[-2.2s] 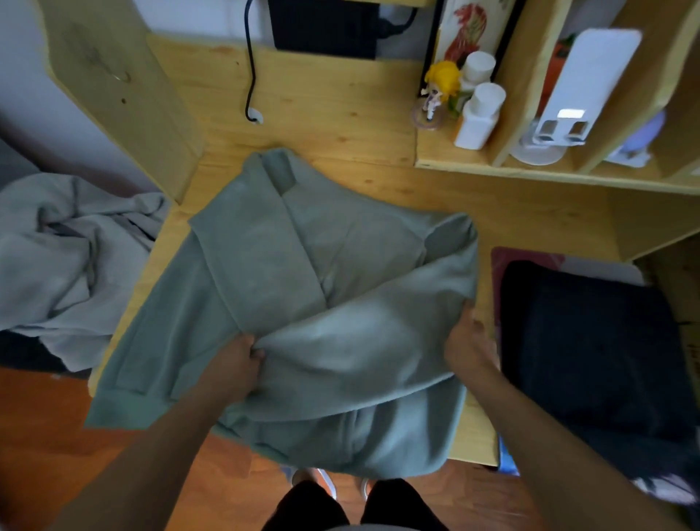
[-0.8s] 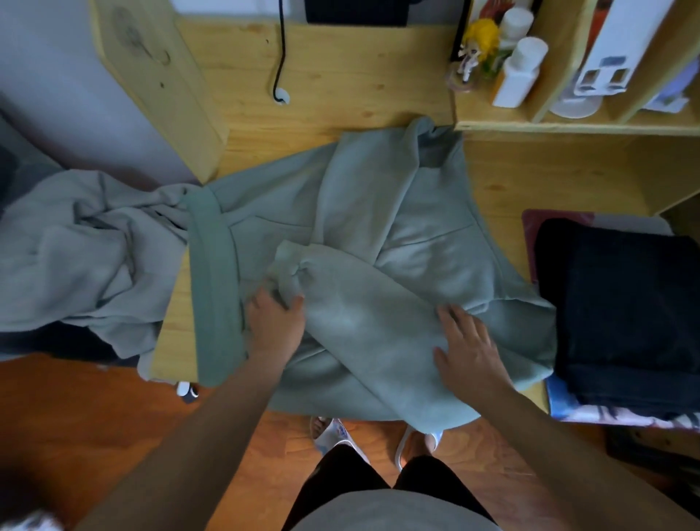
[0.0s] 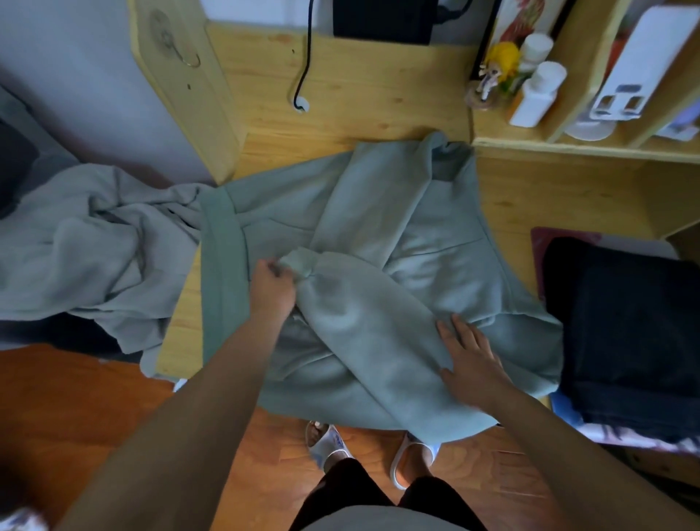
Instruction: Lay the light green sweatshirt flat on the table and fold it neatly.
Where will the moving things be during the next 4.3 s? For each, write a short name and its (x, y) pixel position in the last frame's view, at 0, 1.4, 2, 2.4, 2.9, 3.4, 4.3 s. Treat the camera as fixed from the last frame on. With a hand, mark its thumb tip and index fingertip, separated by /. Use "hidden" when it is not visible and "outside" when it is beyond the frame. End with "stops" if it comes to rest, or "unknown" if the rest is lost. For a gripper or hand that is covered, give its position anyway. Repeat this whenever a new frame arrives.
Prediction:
light green sweatshirt: (366, 290) (356, 308) (371, 444) (351, 338) (363, 290) (366, 295) (370, 280)
left hand: (287, 271)/(279, 267) (277, 422)/(277, 393) outside (145, 295)/(159, 292) (314, 284)/(311, 260) (278, 246)/(268, 238) (365, 287)/(353, 255)
right hand: (438, 367)/(441, 318) (492, 387)/(485, 380) (566, 522)/(557, 496) (539, 282)/(516, 298) (411, 272)/(428, 252) (440, 234)/(444, 228) (429, 210)/(434, 200)

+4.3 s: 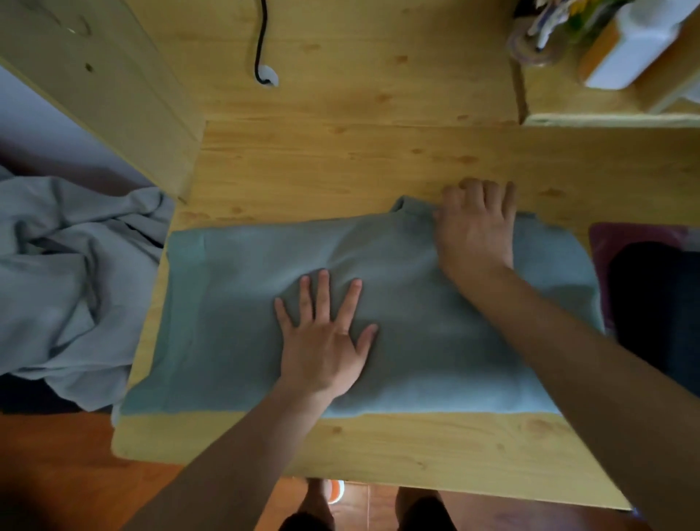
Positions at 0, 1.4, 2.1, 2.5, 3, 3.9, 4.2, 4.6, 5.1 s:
light green sweatshirt: (377, 317) (398, 306) (395, 309) (353, 330) (388, 312) (404, 338) (406, 328) (398, 324) (412, 358)
left hand: (371, 326)/(353, 282) (234, 290)/(210, 260) (212, 357)/(200, 368) (110, 385)/(140, 352) (540, 359)/(475, 279) (354, 449)/(341, 385) (319, 369)/(303, 321) (446, 371)/(422, 326) (391, 426)/(392, 371)
right hand: (454, 217)/(458, 201) (355, 253)/(375, 218) (316, 332)/(331, 299) (267, 382)/(287, 349) (484, 371)/(478, 325) (507, 395)/(510, 392) (508, 406)/(516, 412) (460, 283)/(465, 243) (519, 392)/(502, 379)

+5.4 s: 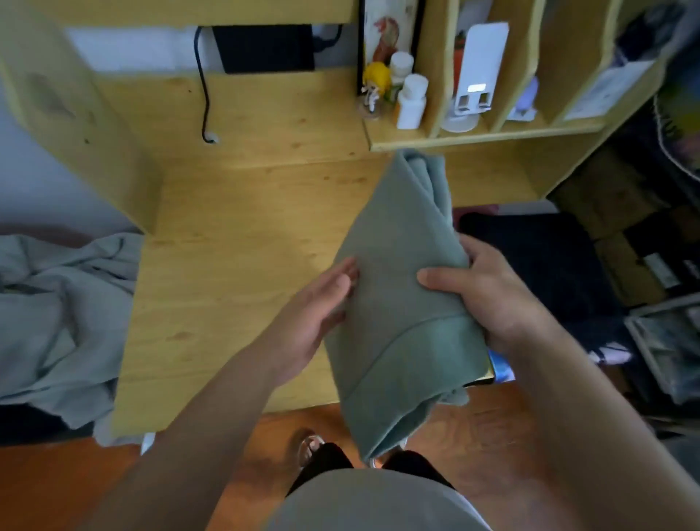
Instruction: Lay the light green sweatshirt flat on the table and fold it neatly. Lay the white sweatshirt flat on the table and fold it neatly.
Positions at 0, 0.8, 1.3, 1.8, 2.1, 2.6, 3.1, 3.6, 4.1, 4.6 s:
light green sweatshirt: (405, 307) (368, 360) outside (658, 258) (684, 243) (645, 246) (583, 295) stops
left hand: (354, 273)/(364, 261) (322, 369)/(306, 370) (513, 318)/(508, 298) (514, 302)/(475, 283) (550, 230)/(533, 202) (535, 242)/(514, 215) (497, 312)/(480, 284) (134, 523)/(138, 524) outside outside
right hand: (413, 279)/(413, 252) (409, 372)/(427, 395) (687, 322)/(627, 307) (617, 294)/(608, 288) (596, 215)/(604, 188) (569, 228)/(574, 206) (558, 291)/(562, 267) (232, 386)/(226, 360) (77, 367)/(82, 342) (58, 347)/(75, 330)

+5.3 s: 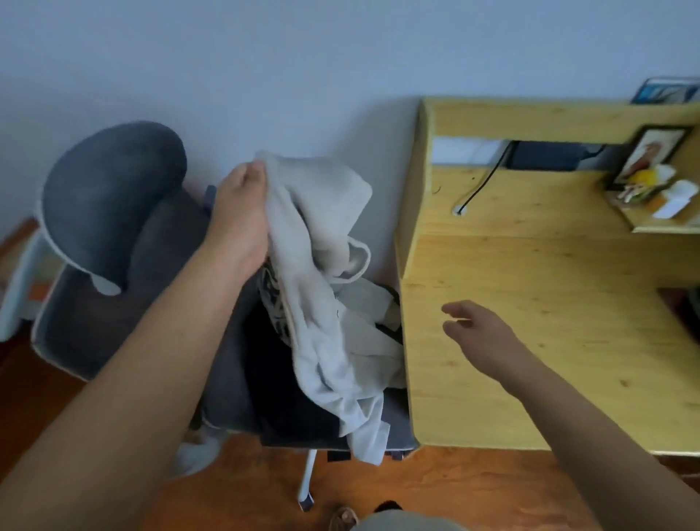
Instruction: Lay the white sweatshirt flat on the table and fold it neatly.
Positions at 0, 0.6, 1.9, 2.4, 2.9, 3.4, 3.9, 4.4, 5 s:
white hooded sweatshirt with black logo: (323, 296) (529, 112) outside (548, 366) (556, 370) (539, 339) (519, 344) (553, 344) (541, 354)

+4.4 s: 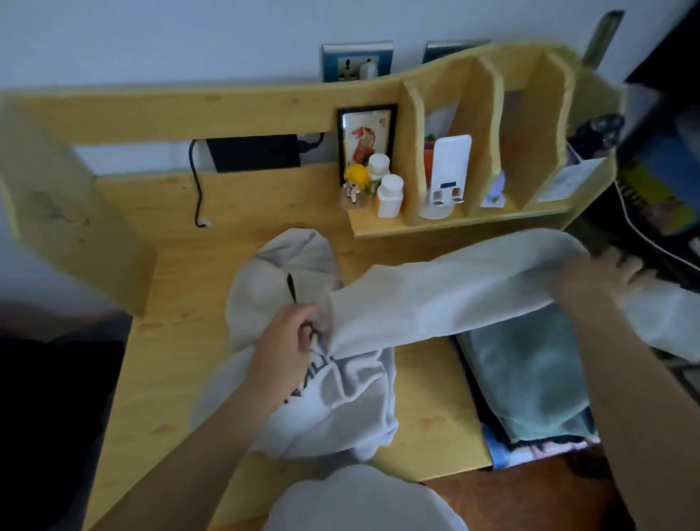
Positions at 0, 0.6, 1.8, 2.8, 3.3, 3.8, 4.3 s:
white hooded sweatshirt with black logo: (328, 361) (313, 368) (353, 355) (326, 373) (333, 385) (367, 379) (319, 369)
left hand: (305, 322)/(317, 308) (237, 384)/(239, 388) (221, 317)/(224, 324) (104, 489)/(100, 497) (72, 415)/(56, 412) (194, 454)/(179, 423) (177, 423)/(158, 400)
right hand: (580, 274)/(595, 270) (376, 340)/(406, 333) (350, 352)/(362, 328) (290, 308)/(301, 281) (335, 320)/(355, 291) (311, 352)/(328, 318) (260, 303)/(267, 280)

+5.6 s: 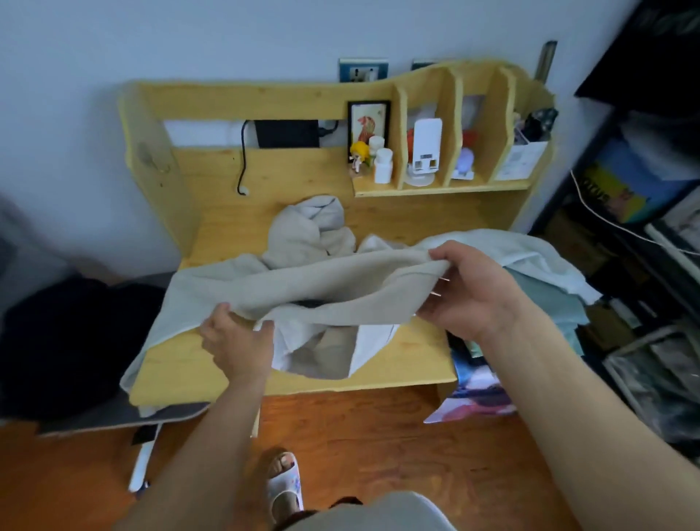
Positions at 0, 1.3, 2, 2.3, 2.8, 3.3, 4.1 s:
white hooded sweatshirt with black logo: (328, 285) (342, 335) (351, 339) (354, 340) (355, 351) (356, 359) (352, 350)
left hand: (273, 327)/(246, 315) (250, 448)/(258, 464) (164, 452)/(162, 450) (201, 429)/(199, 411) (197, 508)/(189, 480) (225, 521)/(226, 505) (208, 494)/(211, 470)
right hand: (423, 258)/(416, 254) (396, 419)/(387, 371) (492, 351)/(475, 322) (536, 357)/(525, 325) (486, 419)/(476, 402) (496, 400)/(484, 384) (465, 376)/(462, 354)

